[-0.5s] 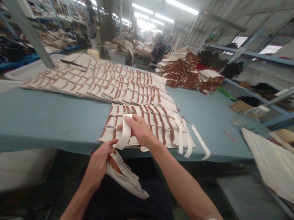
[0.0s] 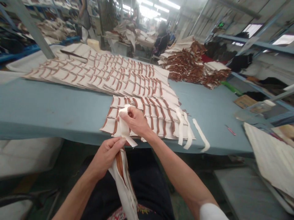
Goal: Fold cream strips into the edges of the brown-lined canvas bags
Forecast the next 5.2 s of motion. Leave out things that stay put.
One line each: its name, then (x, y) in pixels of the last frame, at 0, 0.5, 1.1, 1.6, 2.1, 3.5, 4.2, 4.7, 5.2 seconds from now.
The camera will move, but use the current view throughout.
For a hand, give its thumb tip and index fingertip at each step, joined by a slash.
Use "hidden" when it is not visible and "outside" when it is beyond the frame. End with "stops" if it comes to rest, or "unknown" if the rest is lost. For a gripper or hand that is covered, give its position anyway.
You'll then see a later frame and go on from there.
brown-lined canvas bag: (123, 182) (127, 174) (136, 189) (134, 165) (132, 154) (126, 156) (124, 148) (123, 147) (118, 154)
stack of cream strips: (125, 127) (134, 136) (131, 143) (129, 112) (134, 120) (129, 120) (127, 122) (125, 120) (125, 123)
single cream strip: hidden hidden hidden hidden hidden (133, 111) (128, 102) (135, 82) (134, 96)
left hand: (126, 139)/(122, 152) (127, 137)/(126, 145) (133, 144)/(131, 157) (136, 124)/(129, 129) (138, 123)/(134, 130) (135, 128)/(128, 136) (129, 135)/(124, 143) (127, 136)/(121, 144) (123, 147)/(122, 148)
right hand: (119, 112)/(123, 117) (122, 119)/(128, 129) (124, 129)/(127, 133) (125, 106)/(129, 111) (143, 124)/(138, 120) (138, 98)/(138, 102) (128, 75)/(127, 78) (141, 56)/(137, 62) unknown

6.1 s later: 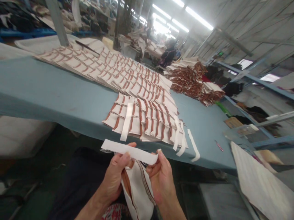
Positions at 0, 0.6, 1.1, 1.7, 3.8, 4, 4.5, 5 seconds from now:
brown-lined canvas bag: (137, 189) (109, 171) (111, 189) (92, 196) (102, 170) (100, 171) (106, 194) (102, 218)
single cream strip: (130, 152) (112, 176) (115, 159) (103, 184) (112, 176) (110, 178) (100, 182) (100, 192)
left hand: (131, 153)/(137, 147) (135, 176)/(132, 192) (115, 173)/(109, 187) outside (107, 177)/(110, 183) (104, 179)/(108, 185) (94, 179)/(95, 188) (93, 192)/(98, 201)
right hand: (157, 148)/(153, 154) (120, 166)/(117, 175) (118, 154)/(120, 164) (103, 177)/(107, 188) (108, 171)/(117, 176) (105, 169)/(113, 178) (105, 166)/(110, 183) outside/(97, 186)

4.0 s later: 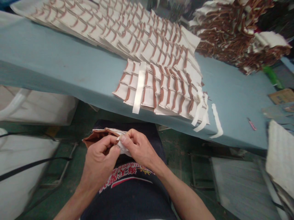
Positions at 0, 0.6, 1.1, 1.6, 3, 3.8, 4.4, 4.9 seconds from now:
brown-lined canvas bag: (113, 138) (119, 158) (115, 179) (119, 168) (104, 174) (98, 179) (98, 178) (108, 185)
single cream strip: (123, 145) (112, 147) (110, 157) (116, 161) (109, 202) outside outside hidden
left hand: (117, 146)/(122, 151) (106, 145)/(109, 152) (103, 157)/(110, 164) (101, 151)/(112, 150) (107, 176)/(91, 195) unknown
right hand: (118, 137)/(126, 145) (115, 135)/(123, 149) (91, 182)/(106, 152) (111, 152)/(121, 155) (117, 181)/(119, 185) (99, 211)/(110, 208) (104, 192)/(116, 195) (112, 166)/(111, 156)

